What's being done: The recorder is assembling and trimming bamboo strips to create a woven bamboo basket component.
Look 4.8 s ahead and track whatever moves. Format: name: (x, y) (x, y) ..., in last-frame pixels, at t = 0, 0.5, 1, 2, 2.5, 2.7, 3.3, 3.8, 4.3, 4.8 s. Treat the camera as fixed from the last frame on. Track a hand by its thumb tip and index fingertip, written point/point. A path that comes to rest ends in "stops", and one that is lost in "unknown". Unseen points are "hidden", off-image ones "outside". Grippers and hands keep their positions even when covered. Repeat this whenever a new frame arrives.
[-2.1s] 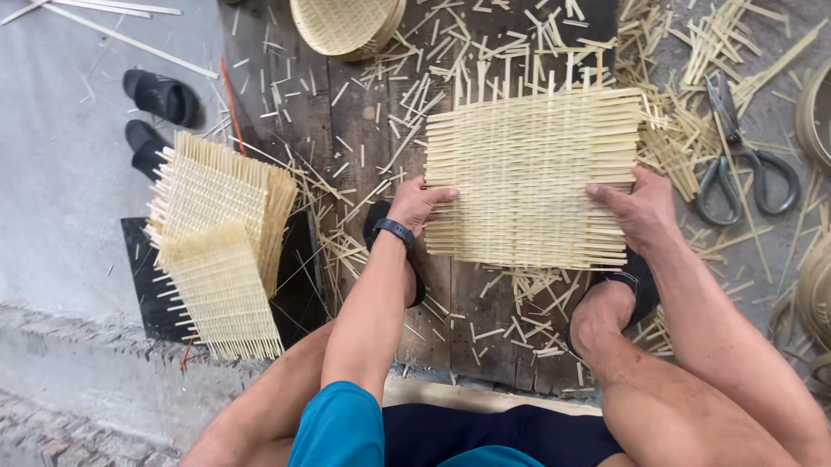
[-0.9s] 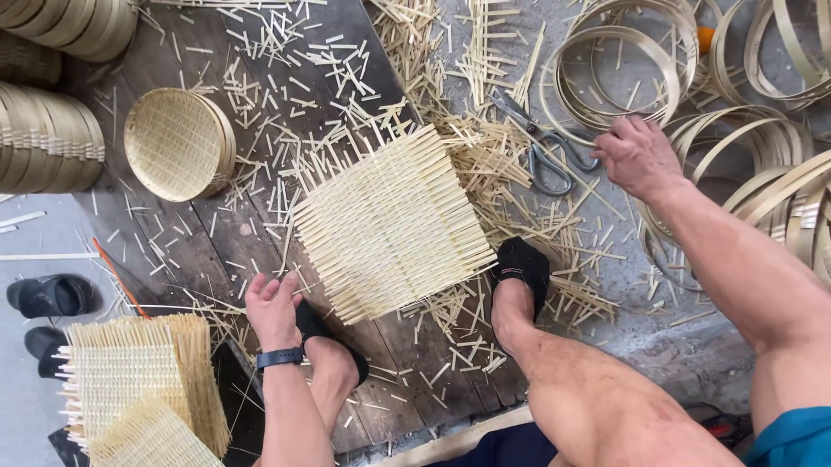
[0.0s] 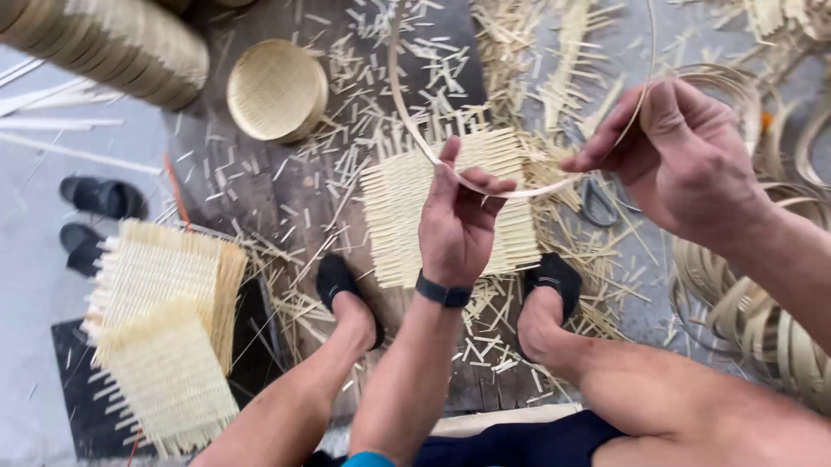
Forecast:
woven bamboo mat: (435, 201) (435, 201) (435, 201) (435, 201) (435, 201) (435, 201) (435, 201) (435, 201) (462, 190) (456, 191)
thin bamboo hoop: (522, 71) (557, 264) (511, 237) (459, 181) (468, 199) (466, 205) (470, 205) (470, 211) (466, 212) (461, 208)
left hand: (445, 169)/(463, 142) (418, 178)/(475, 204) (428, 165)/(451, 218) (372, 169)/(380, 187) (406, 208)/(405, 201) (413, 220)/(406, 212) (414, 224)/(408, 216) (414, 219)/(408, 224) (453, 168)/(450, 151) (444, 156)/(450, 157)
right hand: (662, 93)/(617, 129) (471, 214)/(466, 192) (477, 174)/(480, 159) (538, 150)/(527, 183) (521, 187)/(526, 179) (519, 192)/(524, 180) (522, 188)/(528, 185) (521, 193)/(529, 188) (441, 275)/(434, 225) (462, 161)/(460, 141)

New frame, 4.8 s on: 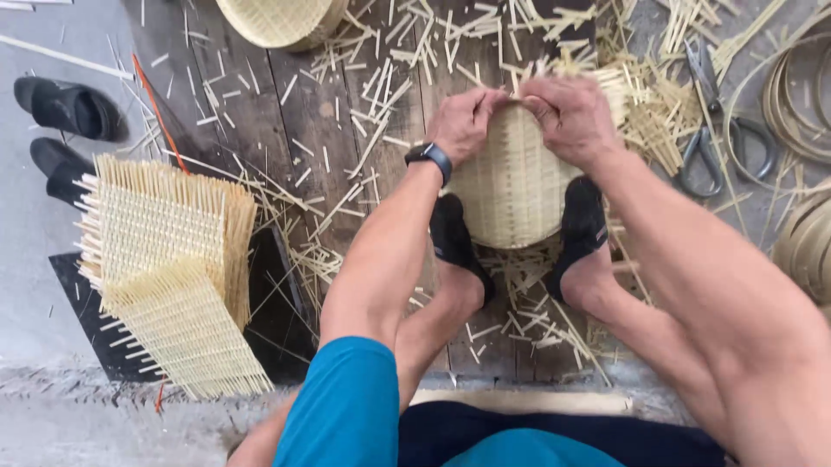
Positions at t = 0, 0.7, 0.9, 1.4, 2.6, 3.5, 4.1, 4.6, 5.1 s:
woven bamboo mat: (517, 162) (585, 136) (521, 171) (516, 161) (548, 203) (538, 197) (550, 192) (560, 200) (547, 198)
thin bamboo hoop: (514, 173) (555, 136) hidden hidden hidden hidden hidden hidden hidden
large metal scissors: (717, 123) (717, 123) (717, 123) (709, 137) (649, 162) (647, 165) (639, 155) (633, 154) (644, 170)
round wooden mold: hidden hidden (499, 174) (501, 158) (533, 186) (528, 193) (542, 185) (552, 198) (532, 198)
left hand: (495, 92)/(503, 91) (528, 160)/(528, 124) (484, 245)/(503, 238) (519, 163)/(426, 163) (530, 227)/(546, 145) (516, 219)/(532, 144) (568, 204)/(480, 172) (560, 233)/(532, 151) (533, 252)/(555, 164)
right hand: (527, 109)/(528, 78) (791, 151)/(790, 145) (671, 193)/(660, 185) (675, 181)/(710, 160) (658, 160)/(674, 149) (646, 170)/(662, 154) (621, 169)/(660, 139) (631, 164)/(662, 130) (650, 172)/(665, 155)

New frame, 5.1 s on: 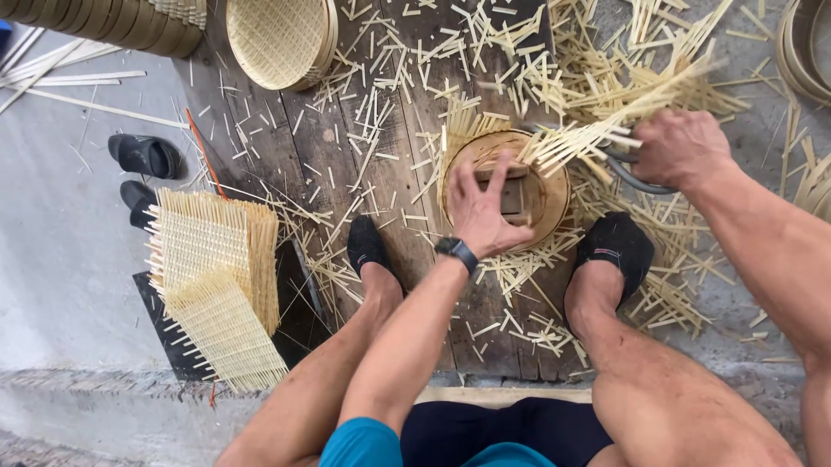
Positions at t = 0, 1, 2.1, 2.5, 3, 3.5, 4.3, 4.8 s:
woven bamboo mat: (506, 184) (508, 197) (512, 208) (521, 205) (524, 211) (525, 197) (516, 191) (468, 187)
thin bamboo hoop: hidden hidden (512, 208) (521, 205) (524, 211) (525, 197) (519, 193) (468, 187)
large metal scissors: (610, 153) (606, 151) (718, 72) (690, 110) stops
round wooden mold: (509, 189) (510, 197) (513, 209) (520, 208) (525, 212) (525, 195) (536, 196) (671, 123)
left hand: (521, 241)/(521, 155) (554, 225)/(523, 154) (473, 173)/(458, 155) (512, 161)/(500, 149) (470, 211)/(465, 206) (477, 231)/(486, 238) (477, 198)/(485, 182) (500, 202)/(471, 170)
right hand: (638, 158)/(656, 141) (632, 156)/(650, 132) (702, 126)/(760, 109) (559, 188)/(573, 186) (581, 211)/(585, 209) (571, 222)/(566, 225) (532, 253)/(542, 179) (636, 169)/(701, 104)

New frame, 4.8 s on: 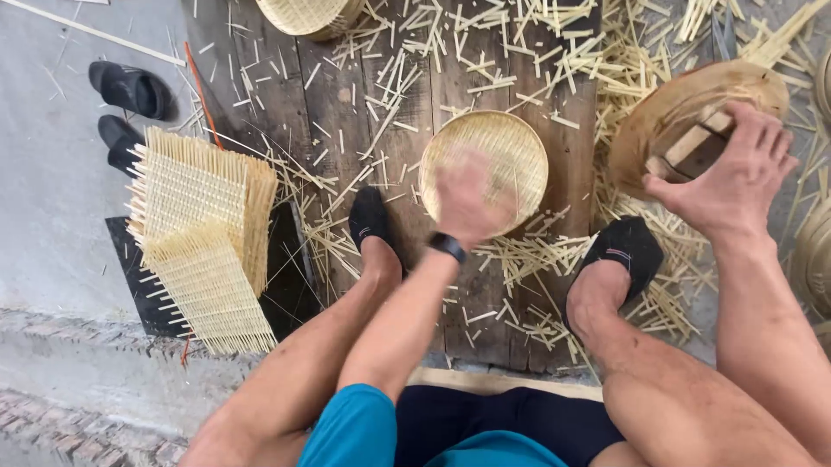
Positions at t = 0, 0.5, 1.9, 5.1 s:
woven bamboo mat: (484, 173) (359, 11) outside outside
thin bamboo hoop: (484, 173) (359, 11) outside outside
round wooden mold: (697, 132) (686, 151) (531, 144) (558, 166)
left hand: (511, 192)/(485, 156) (367, 94)/(387, 80) (405, 166)/(386, 141) (271, 299)/(246, 284)
right hand: (653, 175)/(731, 116) (653, 189)/(720, 132) (600, 173)/(597, 170) unknown

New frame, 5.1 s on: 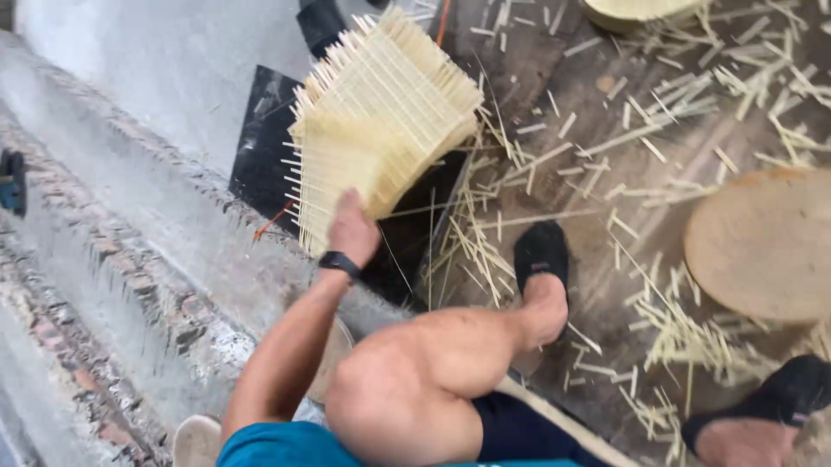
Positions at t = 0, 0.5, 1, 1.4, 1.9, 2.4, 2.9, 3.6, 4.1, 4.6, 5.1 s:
woven bamboo mat: (340, 182) (788, 139) (763, 188) (739, 192) (827, 200) stops
thin bamboo hoop: hidden hidden hidden outside outside outside outside outside outside (770, 194) (761, 193)
left hand: (362, 214)/(346, 186) (642, 221)/(754, 210) (656, 171)/(648, 153) (649, 172)/(627, 143) (734, 122)/(672, 48) outside outside/(827, 233) (818, 147)/(789, 195) (791, 85)/(769, 123) (674, 149)/(672, 135) (667, 161)/(662, 150)

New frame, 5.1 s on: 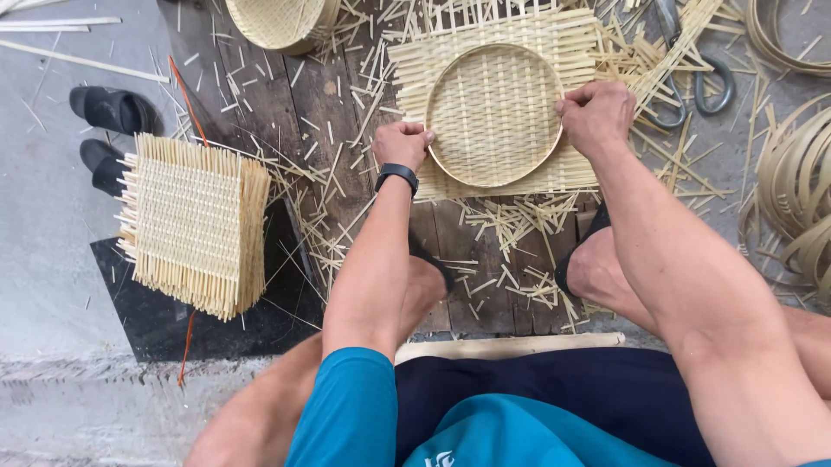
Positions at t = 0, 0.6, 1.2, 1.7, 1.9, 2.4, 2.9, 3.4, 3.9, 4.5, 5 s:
large metal scissors: (684, 65) (684, 65) (684, 65) (684, 65) (684, 65) (684, 65) (684, 65) (684, 65) (684, 65) outside (689, 123)
woven bamboo mat: (496, 104) (496, 104) (497, 89) (480, 98) (484, 106) (483, 111) (480, 110) (478, 129) (525, 53) (495, 92) (506, 104)
thin bamboo hoop: (495, 115) (495, 117) (494, 119) (478, 116) (485, 123) (481, 124) (477, 119) (478, 135) (520, 74) hidden hidden
left hand: (431, 132)/(423, 127) (429, 140)/(422, 135) (477, 54)/(473, 36) (469, 55)/(472, 55) (475, 49)/(473, 60) (476, 49)/(461, 71) (446, 63)/(424, 52) (423, 92)/(422, 99) (487, 103)/(498, 85) (518, 104)/(466, 87) (508, 127)/(452, 79)
right hand: (561, 103)/(569, 99) (562, 107)/(572, 102) (453, 199)/(452, 137) (478, 89)/(480, 60) (493, 54)/(492, 54) (504, 47)/(501, 50) (441, 36)/(446, 48) (436, 56)/(463, 62) (732, 98)/(742, 96) (661, 37)/(651, 41) (664, 149)/(672, 140)

